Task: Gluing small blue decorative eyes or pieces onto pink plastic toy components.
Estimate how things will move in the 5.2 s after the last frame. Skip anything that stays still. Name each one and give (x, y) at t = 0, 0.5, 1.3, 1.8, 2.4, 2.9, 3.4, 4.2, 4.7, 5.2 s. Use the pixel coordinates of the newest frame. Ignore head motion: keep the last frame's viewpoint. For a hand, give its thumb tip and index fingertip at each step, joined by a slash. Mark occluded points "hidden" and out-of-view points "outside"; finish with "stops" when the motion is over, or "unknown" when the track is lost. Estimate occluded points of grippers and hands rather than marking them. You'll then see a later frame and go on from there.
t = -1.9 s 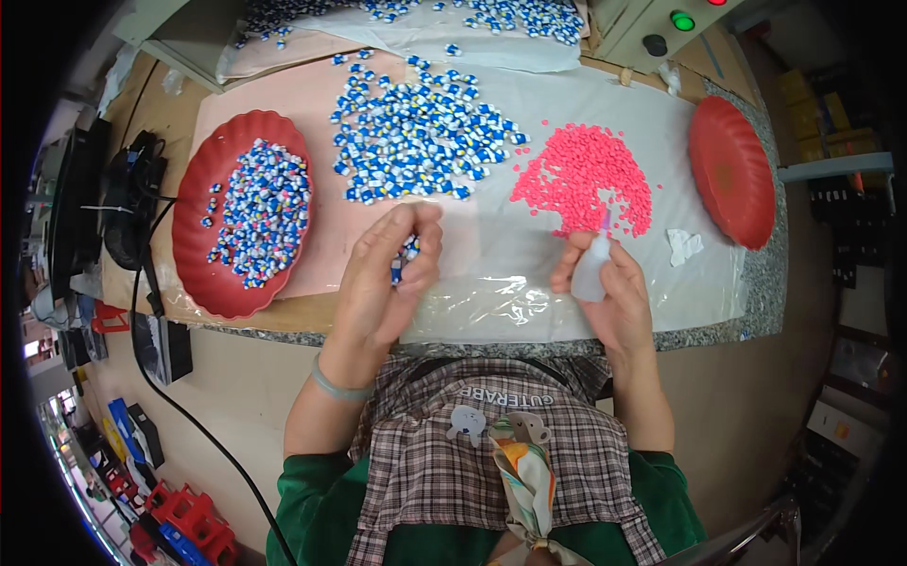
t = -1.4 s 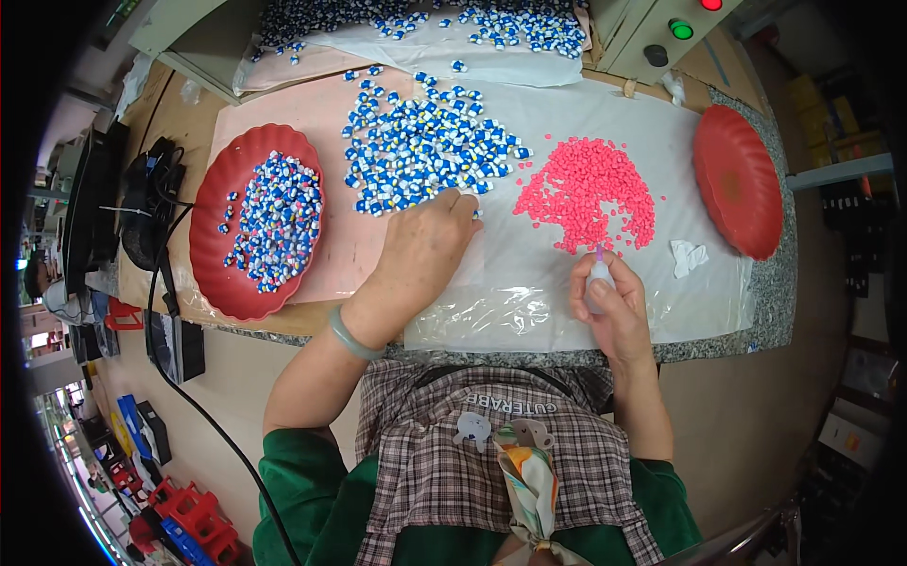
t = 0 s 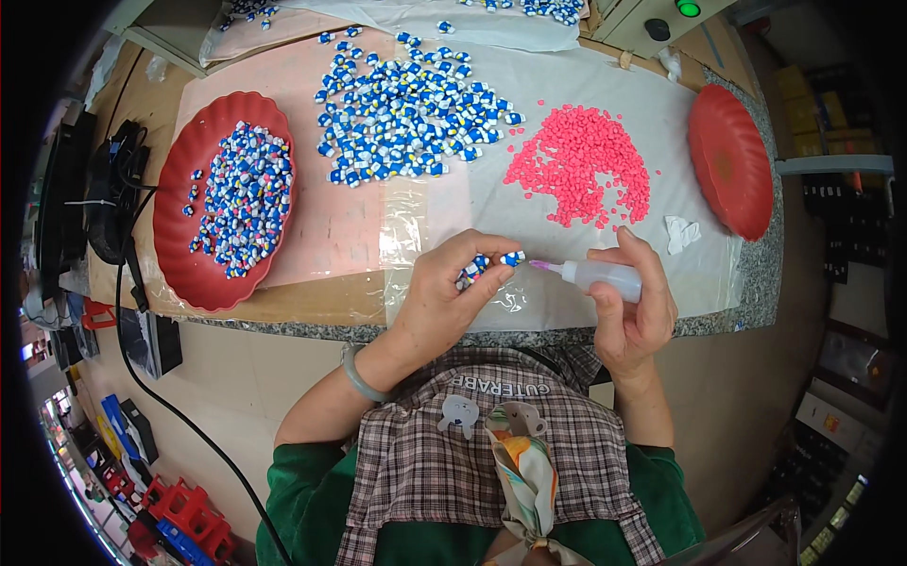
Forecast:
small glue bottle with purple nozzle: (601, 279) (596, 280) (603, 230) (584, 233) (607, 244) (576, 258) (575, 260) (603, 252) stops
left hand: (508, 271)/(513, 249) (507, 271)/(514, 249) (497, 273)/(504, 251) (500, 274)/(507, 252) (505, 276)/(512, 252) (515, 281)/(522, 252) (515, 281)/(521, 252) (253, 172)/(250, 150) (432, 177)/(448, 159) (438, 217)/(469, 187)
right hand: (588, 283)/(621, 229) (576, 281)/(613, 233) (582, 226)/(592, 214) (568, 228)/(587, 220) (569, 245)/(576, 245) (535, 264)/(537, 261) (527, 264)/(537, 264) (573, 250)/(575, 253) (570, 260)/(577, 263) (570, 261)/(576, 255)

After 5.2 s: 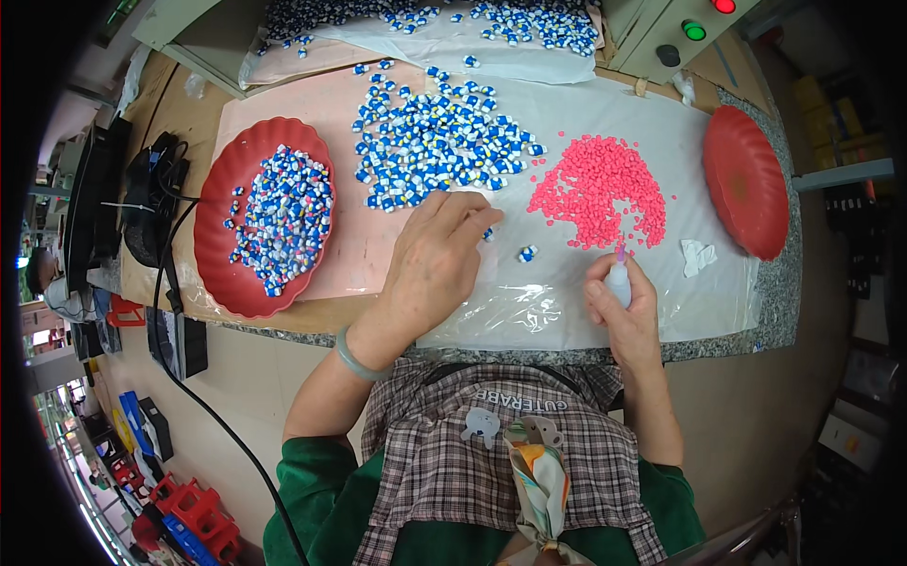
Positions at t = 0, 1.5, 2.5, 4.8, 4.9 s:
small glue bottle with purple nozzle: (618, 282) (621, 301) (646, 268) (624, 273) (622, 272)
blue and white toy piece: (488, 233) (537, 288) stops
left hand: (466, 242)/(494, 215) (531, 300)/(535, 278) (530, 298)/(533, 279) (536, 300)/(537, 280) (537, 300)/(538, 280)
right hand: (588, 285)/(594, 279) (624, 302)/(646, 253) (634, 275)/(649, 252) (592, 278)/(588, 274) (592, 277)/(588, 273)

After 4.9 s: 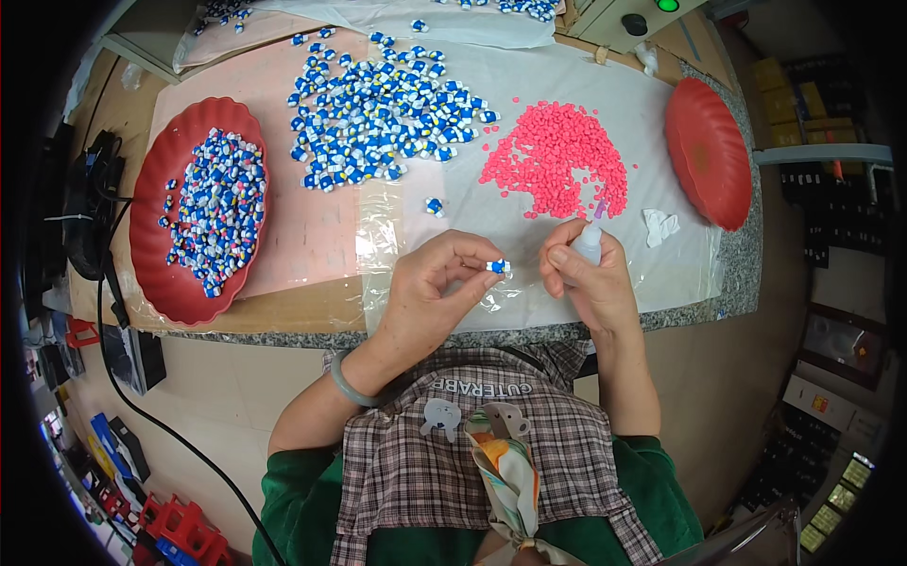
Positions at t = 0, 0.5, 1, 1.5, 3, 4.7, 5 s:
small glue bottle with purple nozzle: (587, 245) (567, 262) (545, 270) (566, 261) (590, 277) (544, 222) (555, 226)
blue and white toy piece: (499, 266) (501, 269) (502, 280) (386, 230) (455, 283) stops
blue and white toy piece: (434, 207) (434, 207) (434, 207) (434, 207) (498, 265) stops
left hand: (495, 278)/(496, 257) (494, 279)/(498, 258) (494, 287)/(503, 271) (419, 231)/(431, 216) (488, 275)/(498, 251) stops
right hand: (554, 251)/(549, 247) (528, 272)/(530, 255) (512, 279)/(523, 249) (530, 269)/(537, 231) (587, 276)/(605, 229) (542, 229)/(537, 208) (549, 231)/(550, 215)

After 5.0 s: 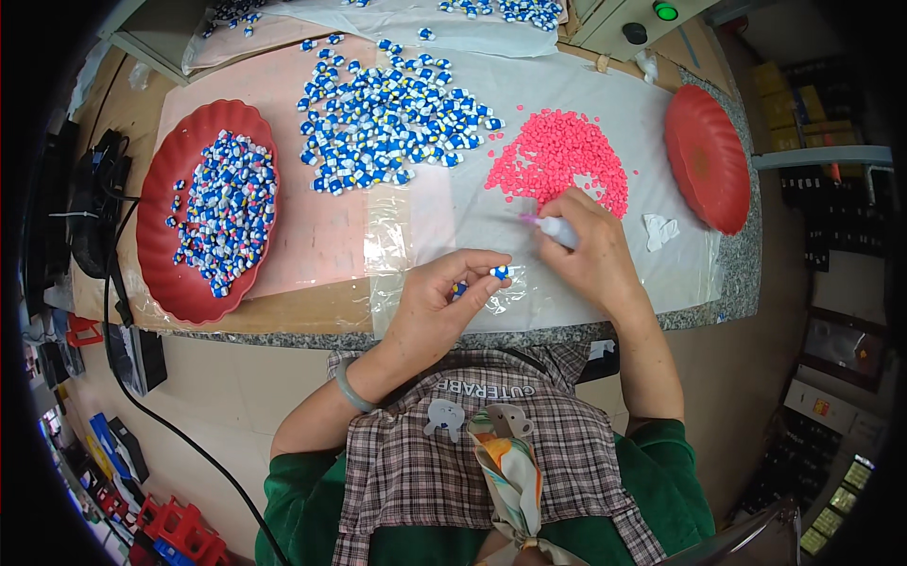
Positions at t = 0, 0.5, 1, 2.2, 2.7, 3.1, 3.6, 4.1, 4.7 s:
small glue bottle with purple nozzle: (557, 231) (584, 248) (585, 248) (571, 272) (553, 289) (563, 282) (563, 277) (588, 249) (531, 248)
blue and white toy piece: (459, 289) (459, 287) (461, 289) hidden hidden hidden (468, 289) (442, 286) (378, 257)
blue and white toy piece: (500, 272) (501, 271) (503, 271) (504, 277) (507, 279) (508, 273) (504, 271) (479, 265) (412, 226)
tiny pink plastic piece: hidden (544, 258) (542, 258) (519, 268) (520, 264) (520, 262) (519, 263) hidden hidden
left hand: (495, 281)/(503, 258) (494, 281)/(505, 258) (495, 282)/(506, 258) (498, 289)/(514, 266) (500, 285)/(514, 264) (502, 283)/(510, 264) (500, 281)/(509, 261) (471, 279)/(485, 261) (410, 237)/(416, 213)
right hand: (551, 235)/(553, 219) (546, 255)/(543, 250) (551, 253)/(551, 250) (528, 270)/(529, 261) (529, 278)/(529, 260) (529, 270)/(531, 255) (528, 268)/(528, 254) (549, 243)/(554, 228) (534, 249)/(517, 231)

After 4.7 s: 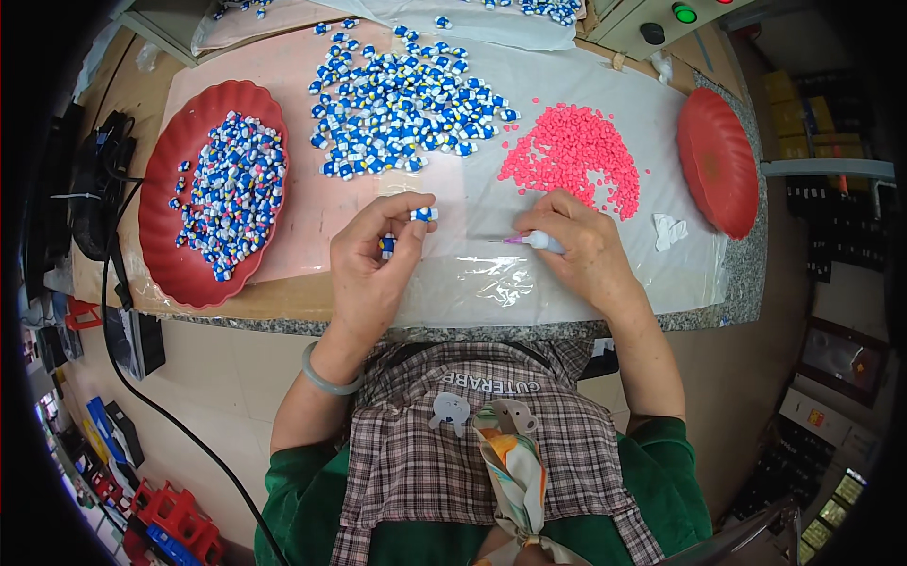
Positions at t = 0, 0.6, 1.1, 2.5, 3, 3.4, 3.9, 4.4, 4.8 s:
small glue bottle with purple nozzle: (541, 242) (538, 244) (552, 248) (528, 263) (540, 266) (533, 264) (552, 260) (572, 266) (624, 250)
blue and white toy piece: (387, 245) (365, 244) (396, 246) (419, 281) hidden hidden hidden hidden hidden
blue and white toy piece: (424, 214) (397, 212) (431, 215) (463, 258) (482, 268) (480, 267) hidden hidden hidden
blue and white toy piece: hidden hidden hidden hidden hidden hidden (419, 160) (438, 187) (445, 197)
left hand: (420, 225)/(428, 202) (394, 223)/(400, 198) (429, 226)/(437, 203) (453, 268)/(465, 245) (477, 277)/(488, 252) (478, 273)/(490, 253) (404, 184)/(409, 176) (435, 198)/(430, 184) (447, 204)/(442, 191)
right hand: (545, 243)/(528, 224) (542, 250)/(539, 232) (531, 254)/(536, 241) (485, 267)/(495, 256) (497, 269)/(510, 257) (491, 269)/(508, 243) (509, 265)/(520, 247) (534, 266)/(543, 255) (621, 250)/(622, 226)

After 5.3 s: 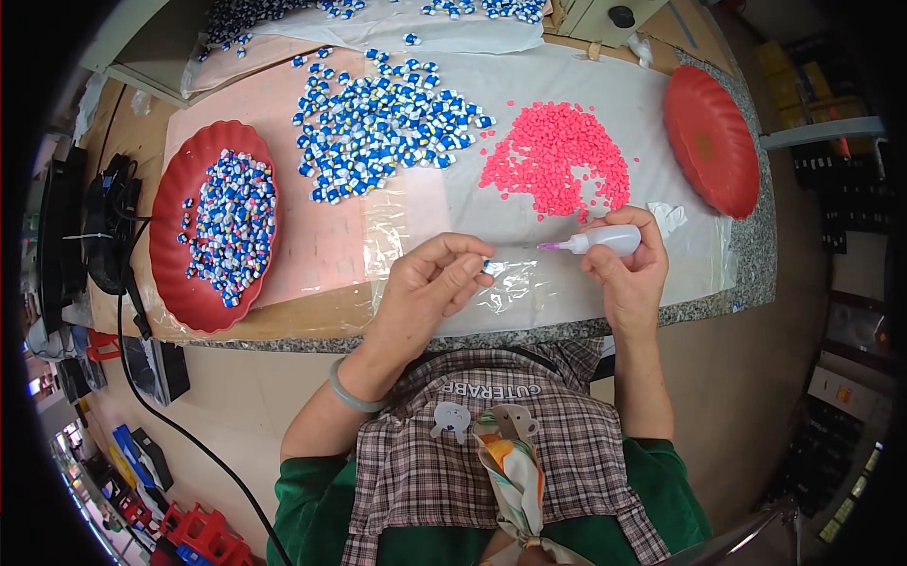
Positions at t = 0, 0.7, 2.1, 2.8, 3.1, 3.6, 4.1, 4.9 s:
small glue bottle with purple nozzle: (605, 241) (588, 278) (636, 229) (610, 228) (617, 234) (558, 272) (547, 281) (572, 258)
blue and white toy piece: (488, 266) (496, 273) (489, 272) (492, 272) (493, 272) (503, 280) (500, 283) (439, 254)
left hand: (474, 255)/(486, 254) (488, 286)/(492, 264) (478, 281)/(487, 263) (480, 282)/(489, 263) (482, 283)/(491, 263) (494, 290)/(503, 268) (496, 288)/(506, 270) (434, 227)/(457, 232)
right hand: (591, 245)/(607, 214) (585, 278)/(603, 222) (619, 236)/(633, 216) (601, 221)/(606, 211) (593, 232)/(597, 228) (518, 283)/(533, 269) (514, 283)/(522, 261) (534, 265)/(539, 248)

